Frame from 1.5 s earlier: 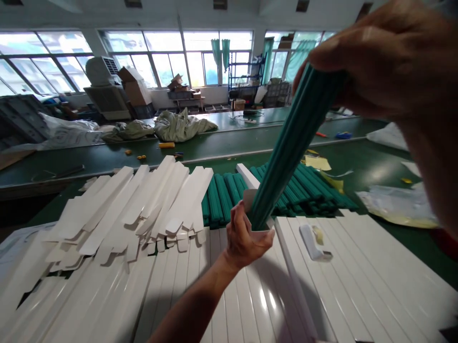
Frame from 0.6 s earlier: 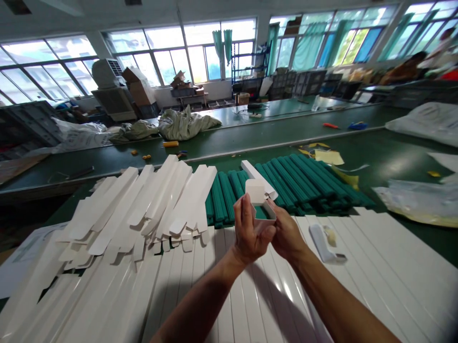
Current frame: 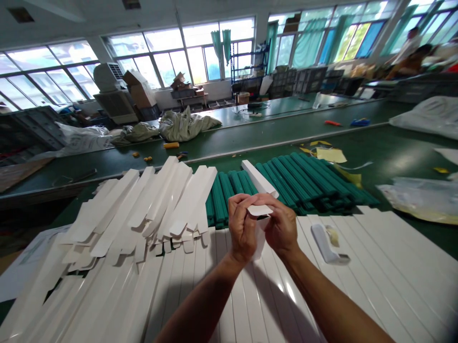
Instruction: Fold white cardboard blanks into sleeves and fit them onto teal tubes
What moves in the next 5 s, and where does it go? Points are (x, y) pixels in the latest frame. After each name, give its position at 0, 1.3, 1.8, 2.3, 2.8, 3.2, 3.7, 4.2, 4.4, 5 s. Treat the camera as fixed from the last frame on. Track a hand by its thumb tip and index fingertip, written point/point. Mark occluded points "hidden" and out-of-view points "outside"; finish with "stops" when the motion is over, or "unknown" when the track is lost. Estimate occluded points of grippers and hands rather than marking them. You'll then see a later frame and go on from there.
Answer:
white cardboard sleeve box: (260, 224) (261, 226) (261, 217) (270, 232) (266, 235) (264, 233) (258, 227) (263, 230) (264, 229) (256, 232)
left hand: (253, 213)/(258, 200) (259, 224)/(270, 207) (263, 225)/(276, 212) (265, 225)/(286, 212) (261, 227)/(278, 215) (259, 225)/(276, 211) (255, 215)/(264, 197) (261, 220)/(270, 204) (263, 219)/(265, 197) (260, 219)/(267, 200)
right hand: (267, 206)/(257, 205) (246, 226)/(256, 198) (247, 227)/(257, 198) (351, 249)/(348, 249) (335, 239)/(342, 245) (337, 244)/(346, 252) (329, 244)/(338, 251) (298, 225)/(298, 224) (279, 209)/(277, 210) (260, 207)/(272, 214)

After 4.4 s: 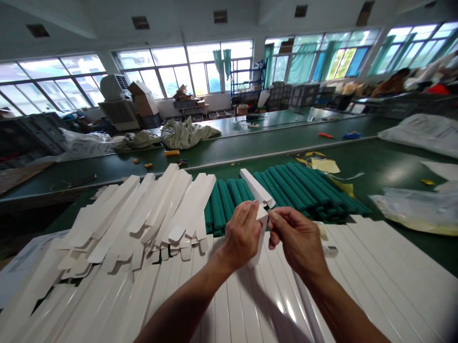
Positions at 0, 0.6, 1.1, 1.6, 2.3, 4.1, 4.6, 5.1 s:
white cardboard sleeve box: (260, 232) (252, 235) (249, 226) (279, 261) (290, 271) stops
white cardboard sleeve box: (257, 188) (257, 188) (257, 188) (257, 188) (258, 185) (257, 210) (261, 217) (259, 212)
left hand: (259, 223)/(260, 202) (256, 223)/(262, 205) (259, 229)/(241, 201) (276, 235)/(260, 222) (259, 213)/(258, 206) (271, 217)/(250, 210) (278, 222)/(255, 216) (272, 214)/(253, 206)
right hand: (272, 213)/(271, 215) (256, 211)/(266, 218) (246, 238)/(252, 234) (285, 284)/(287, 280) (274, 199)/(277, 200) unknown

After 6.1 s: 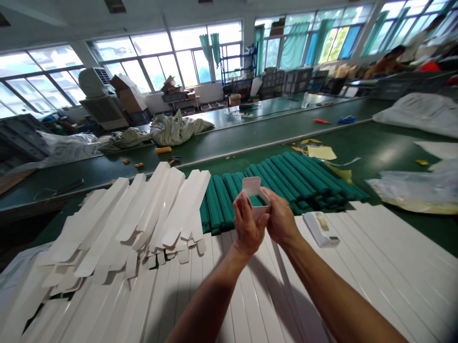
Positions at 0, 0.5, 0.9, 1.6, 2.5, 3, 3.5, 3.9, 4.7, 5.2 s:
white cardboard sleeve box: (255, 205) (252, 220) (252, 215) (246, 207) (244, 207) (249, 208) (256, 222) (261, 225) (259, 223) (251, 222)
left hand: (267, 216)/(242, 193) (245, 201)/(248, 195) (253, 210)/(250, 201) (245, 200)/(248, 188) (240, 203)/(252, 189) (252, 205)/(258, 187) (257, 208)/(262, 196) (257, 210)/(263, 198) (257, 211)/(263, 199) (254, 209)/(258, 197)
right hand: (262, 190)/(253, 191) (252, 194)/(247, 191) (256, 194)/(252, 195) (239, 212)/(246, 195) (235, 212)/(239, 193) (241, 207)/(240, 194) (351, 229)/(348, 219) (335, 228)/(331, 234) (335, 236)/(347, 247) (327, 241)/(335, 249)

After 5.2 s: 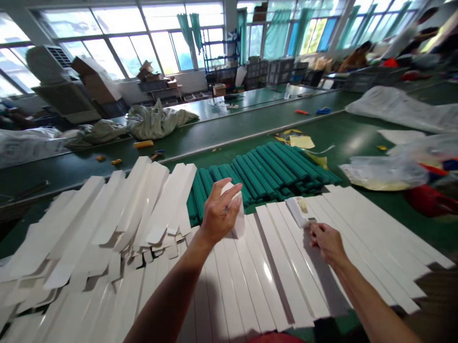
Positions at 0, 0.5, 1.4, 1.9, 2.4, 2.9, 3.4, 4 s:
white cardboard sleeve box: (235, 212) (229, 217) (221, 209) (232, 214) (234, 210) (264, 244) (266, 265) (252, 276)
white cardboard sleeve box: hidden hidden hidden hidden (164, 200) (164, 200) (162, 200) (222, 224)
left hand: (238, 198)/(242, 186) (238, 198)/(241, 182) (236, 200)/(215, 174) (238, 211)/(244, 192) (238, 195)/(229, 182) (168, 245)/(172, 217) (158, 230)/(166, 226) (207, 189)/(197, 180)
right hand: (305, 222)/(311, 227) (290, 222)/(295, 226) (231, 192)/(241, 191) (239, 197)/(246, 203) (237, 226)/(245, 216) (256, 236)/(266, 236) (258, 242)/(259, 226) (220, 227)/(228, 224)

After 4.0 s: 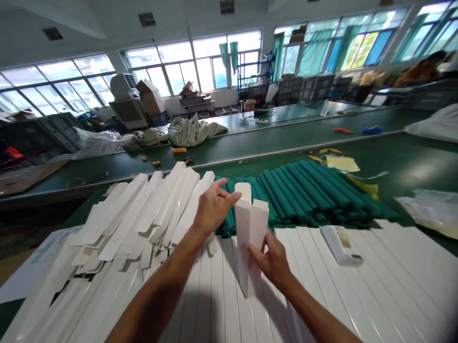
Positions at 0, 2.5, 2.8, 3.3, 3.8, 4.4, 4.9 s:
white cardboard sleeve box: (251, 238) (265, 231) (254, 225) (262, 223) (263, 229) (265, 218) (261, 218)
bundle of teal tubes: hidden hidden (252, 223) (264, 215) hidden hidden hidden
left hand: (244, 201)/(233, 190) (283, 243)/(243, 211) (272, 237)/(233, 209) (258, 228)/(253, 204) (259, 210)/(253, 194) (269, 219)/(270, 197) (265, 215)/(273, 203)

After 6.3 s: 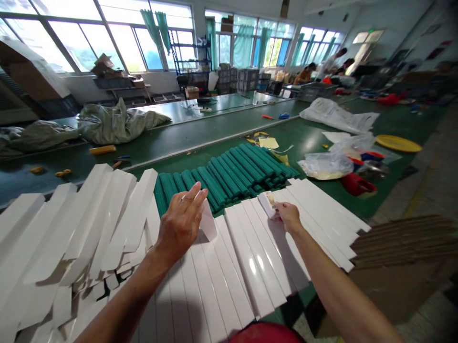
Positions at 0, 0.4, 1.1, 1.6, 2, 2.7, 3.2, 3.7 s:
white cardboard sleeve box: (205, 218) (205, 219) (200, 219) (195, 222) (200, 210) (197, 212) (197, 210) (223, 252)
left hand: (202, 208)/(210, 190) (200, 208)/(209, 191) (196, 208)/(202, 191) (195, 205)/(201, 191) (205, 204)/(190, 178) (202, 205)/(207, 187) (197, 215)/(200, 189) (119, 262)/(124, 234)
right hand: (274, 203)/(274, 207) (282, 201)/(281, 207) (274, 211)/(279, 215) (267, 215)/(274, 218) (211, 198)/(213, 199) (198, 198)/(210, 203) (198, 220)/(204, 206) (213, 241)/(223, 227)

